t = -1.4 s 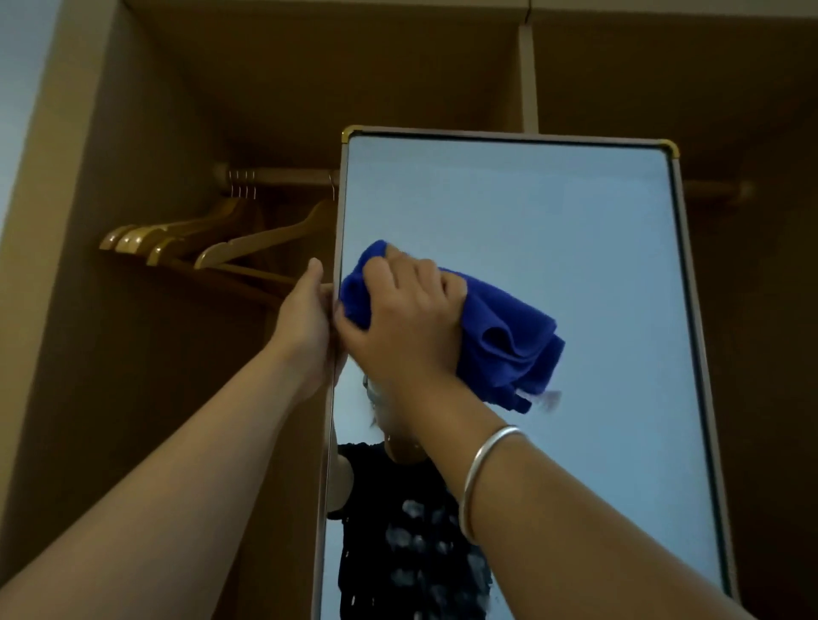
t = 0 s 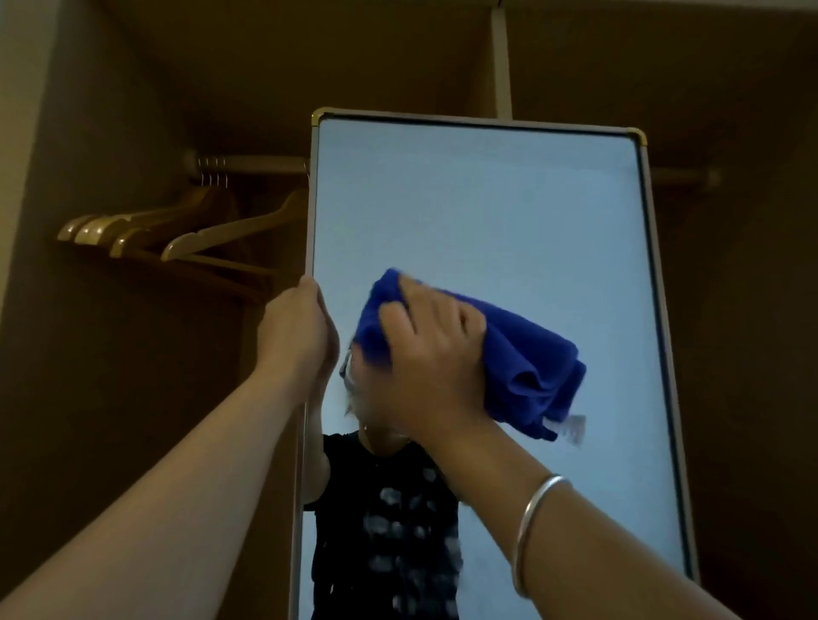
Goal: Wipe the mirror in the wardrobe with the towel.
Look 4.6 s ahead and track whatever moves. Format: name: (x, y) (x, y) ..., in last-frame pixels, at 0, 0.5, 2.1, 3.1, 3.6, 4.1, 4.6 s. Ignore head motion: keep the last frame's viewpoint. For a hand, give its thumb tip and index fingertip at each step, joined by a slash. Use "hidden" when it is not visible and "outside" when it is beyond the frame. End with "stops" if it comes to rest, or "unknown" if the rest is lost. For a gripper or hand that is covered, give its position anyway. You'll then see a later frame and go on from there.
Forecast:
blue towel: (479, 353) (561, 359) (663, 393) (667, 445) (492, 368) (441, 371) (420, 350)
left hand: (312, 279)/(324, 303) (290, 284)/(313, 307) (307, 284)/(320, 316) (307, 313)/(329, 341) (310, 343)/(341, 347) (281, 340)/(352, 361) (256, 338)/(348, 360)
right hand: (364, 339)/(389, 322) (462, 307)/(490, 309) (569, 403)/(590, 373) (591, 380)/(646, 382) (379, 399)/(397, 363) (319, 382)/(341, 357) (300, 354)/(324, 326)

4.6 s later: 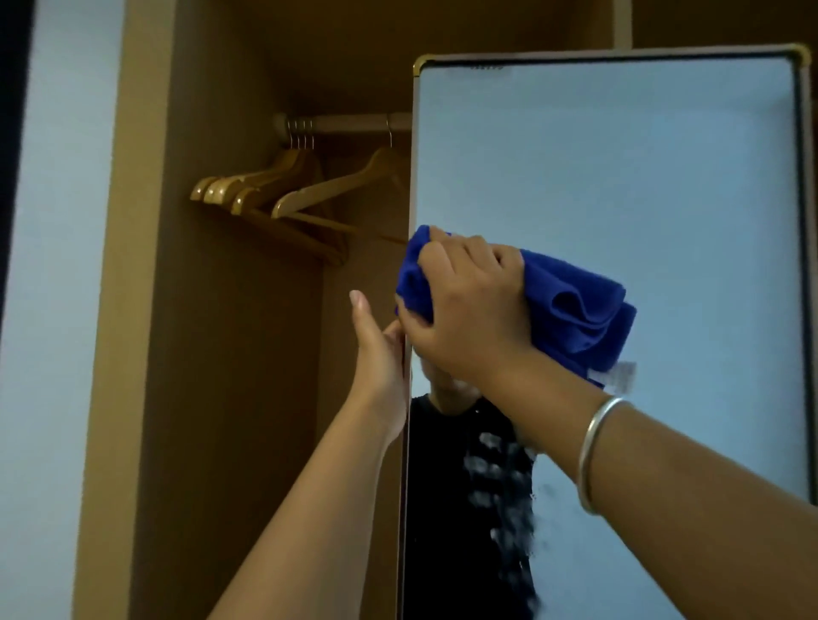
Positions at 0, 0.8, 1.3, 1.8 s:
blue towel: (524, 302) (530, 379) (525, 415) (549, 421)
left hand: (364, 287)/(449, 310) (399, 302)/(454, 340) (416, 317)/(442, 340) (416, 350)/(451, 375)
right hand: (405, 303)/(427, 277) (438, 454)/(444, 418) (418, 473)/(428, 438) (430, 434)/(444, 406)

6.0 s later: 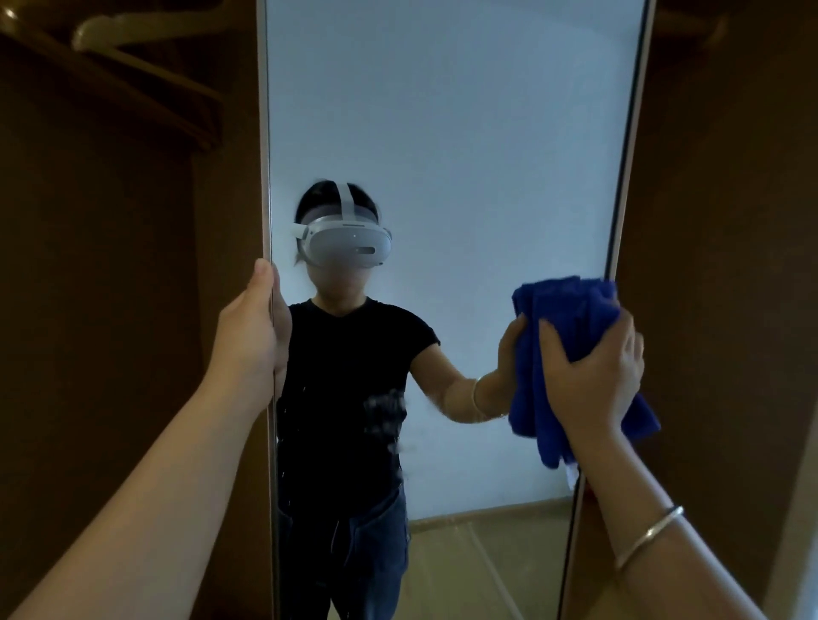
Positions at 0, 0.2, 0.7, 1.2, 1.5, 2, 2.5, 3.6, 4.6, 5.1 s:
blue towel: (573, 358) (564, 433) (498, 425) (357, 381) (356, 403) (376, 450) (385, 329) (374, 493) (411, 488) (485, 492)
left hand: (271, 261)/(272, 309) (272, 259)/(285, 300) (256, 288)/(296, 322) (251, 353)/(314, 370) (240, 347)/(310, 362) (252, 356)/(287, 374) (250, 357)/(301, 375) (249, 359)/(298, 383) (268, 448)/(302, 452) (266, 453)/(294, 462)
right hand: (547, 320)/(590, 305) (534, 410)/(583, 381) (480, 372)/(545, 364) (288, 348)/(334, 296) (276, 406)/(290, 342) (309, 503)/(285, 441) (306, 372)/(291, 315) (298, 553)/(283, 504) (369, 562)/(349, 561) (446, 543)/(412, 539)

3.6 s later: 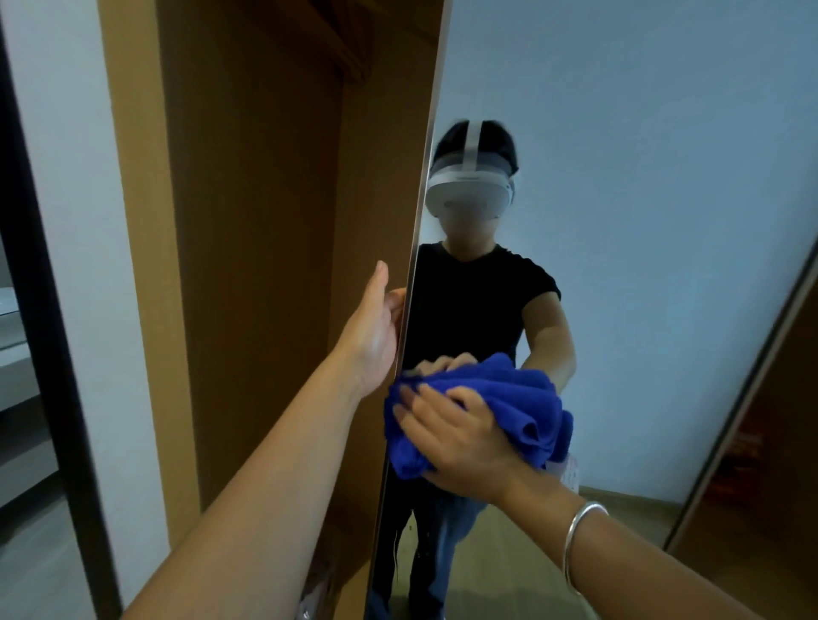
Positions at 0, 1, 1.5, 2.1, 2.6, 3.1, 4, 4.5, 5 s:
blue towel: (483, 414) (518, 419) (595, 445) (683, 482) (630, 536) (494, 498) (452, 547) (467, 538) (562, 570)
left hand: (394, 268)/(433, 297) (396, 351)/(425, 362) (393, 356)/(417, 368) (381, 400)/(396, 397) (378, 397)/(375, 410) (392, 446)/(407, 440) (376, 461)/(398, 464) unknown
right hand: (410, 444)/(402, 402) (472, 469)/(450, 466) (544, 479)/(509, 466) (614, 470)/(650, 433) (603, 502)/(659, 498) (452, 474)/(489, 445) (401, 557)/(386, 526) (416, 580)/(404, 567) (493, 576)/(490, 573)

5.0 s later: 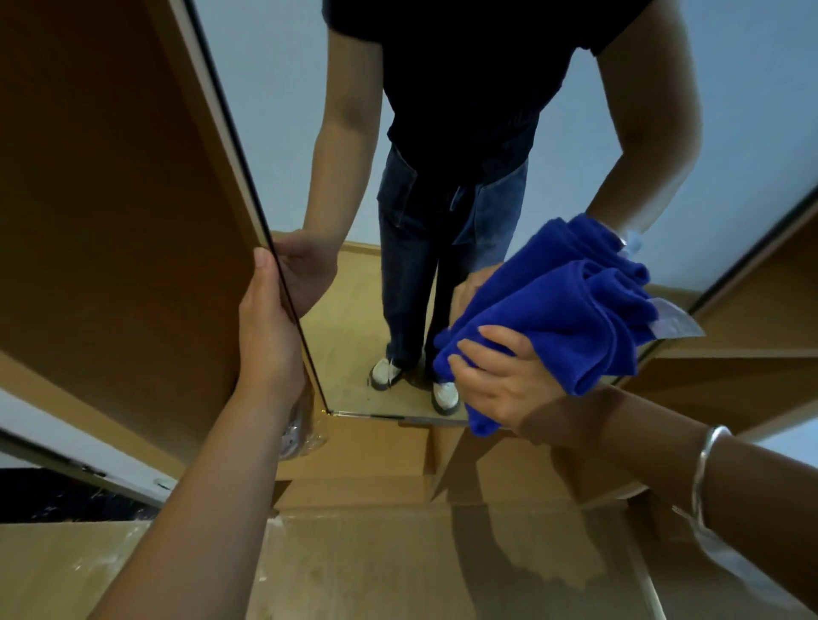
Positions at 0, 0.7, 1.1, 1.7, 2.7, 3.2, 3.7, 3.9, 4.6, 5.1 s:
blue towel: (552, 330) (682, 339) (620, 360) (537, 405) (353, 395) (395, 423) (379, 373) (384, 393) (404, 421) (497, 418)
left hand: (261, 252)/(286, 239) (254, 273)/(274, 261) (260, 276)/(277, 261) (287, 308)/(299, 303) (294, 318)/(330, 324) (281, 306)/(304, 299) (256, 309)/(321, 322) (255, 311)/(323, 334) (279, 326)/(302, 307) (308, 336)/(320, 330)
right hand: (460, 355)/(455, 351) (595, 362)/(579, 333) (597, 379)/(618, 344) (544, 389)/(590, 374) (317, 399)/(333, 367) (346, 436)/(323, 409) (324, 374)/(301, 335) (321, 395)/(299, 370) (354, 413)/(334, 402) (452, 460)/(450, 439)

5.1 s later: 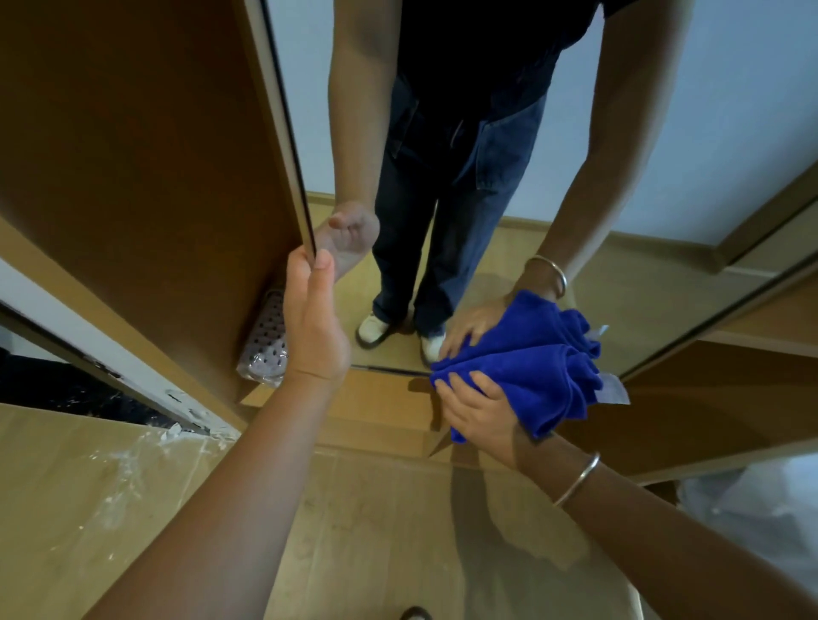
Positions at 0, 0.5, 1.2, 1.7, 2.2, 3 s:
blue towel: (519, 384) (585, 411) (421, 390) (593, 433) (652, 466) outside
left hand: (332, 245)/(347, 245) (321, 243)/(342, 254) (308, 258)/(324, 237) (303, 254)/(329, 240) (304, 252)/(335, 239) outside
right hand: (463, 418)/(464, 397) (508, 418)/(501, 396) (360, 423)/(365, 437) (538, 427)/(517, 404) (604, 444)/(594, 386) outside

